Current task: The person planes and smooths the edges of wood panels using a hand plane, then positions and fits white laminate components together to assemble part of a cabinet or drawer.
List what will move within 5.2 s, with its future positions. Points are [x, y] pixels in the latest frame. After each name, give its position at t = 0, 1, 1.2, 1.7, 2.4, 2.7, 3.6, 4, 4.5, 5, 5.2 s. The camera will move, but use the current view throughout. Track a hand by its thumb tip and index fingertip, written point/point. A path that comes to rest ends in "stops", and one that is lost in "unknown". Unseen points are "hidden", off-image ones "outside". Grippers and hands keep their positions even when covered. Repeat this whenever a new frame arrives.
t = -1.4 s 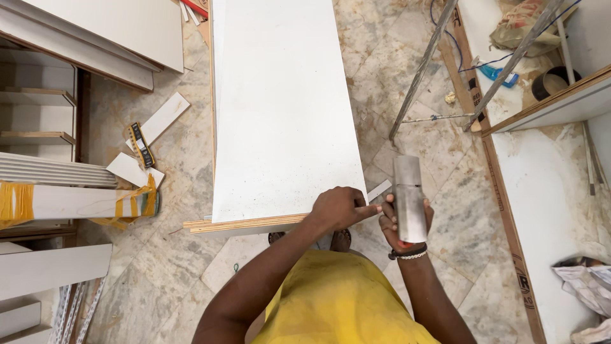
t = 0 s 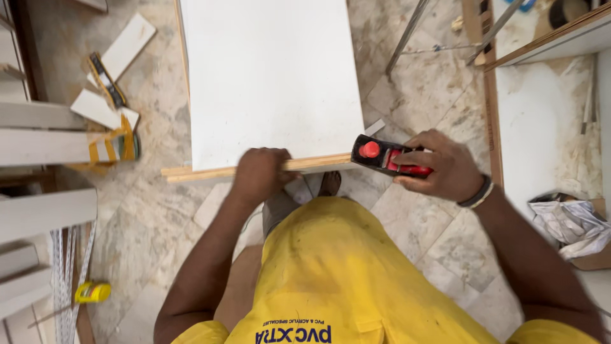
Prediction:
metal hand plane with red knob: [391, 158] [260, 165] [268, 164] [237, 173] [270, 168] [163, 179] [356, 125] [363, 124] [335, 129] stops
small white laminated plywood panel: [265, 171] [268, 171] [270, 173] [280, 172] [273, 169] [286, 163] [269, 169] [275, 167] [261, 167] stops
left hand: [299, 178]/[284, 163] [155, 188]/[195, 171] [157, 189]/[199, 175] [158, 182]/[201, 175] [156, 179]/[201, 173] [166, 183]/[185, 165] [203, 181]/[183, 169] [207, 182]/[208, 172] [263, 178]/[276, 174] [310, 175]/[322, 173] [326, 171]/[338, 172]
right hand: [401, 182]/[401, 161] [274, 183]/[272, 165] [285, 184]/[278, 168] [252, 189]/[245, 170] [279, 189]/[275, 173] [180, 195]/[175, 178] [388, 118]/[337, 114] [380, 127]/[351, 114] [329, 140]/[331, 107] [325, 144]/[329, 119] [326, 143]/[328, 116]

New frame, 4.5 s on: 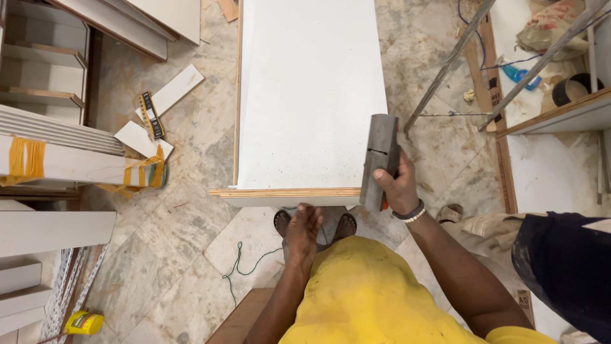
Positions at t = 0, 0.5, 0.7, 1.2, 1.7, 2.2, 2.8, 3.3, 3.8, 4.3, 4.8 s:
left hand: [300, 207]/[311, 206] [344, 208]/[354, 208] [359, 207]/[369, 209] [388, 205]/[394, 206] [387, 210]/[389, 206] [378, 216]/[376, 204] [363, 211]/[367, 209] [362, 211]/[366, 213] [347, 206]/[349, 205] [325, 207]/[331, 210] [300, 207]/[307, 208]
right hand: [376, 170]/[376, 145] [372, 175]/[373, 156] [373, 173]/[373, 153] [373, 174]/[373, 153] [373, 174]/[373, 155] [375, 174]/[373, 156] [373, 174]/[372, 154] [373, 174]/[373, 153] [373, 173]/[371, 154] stops

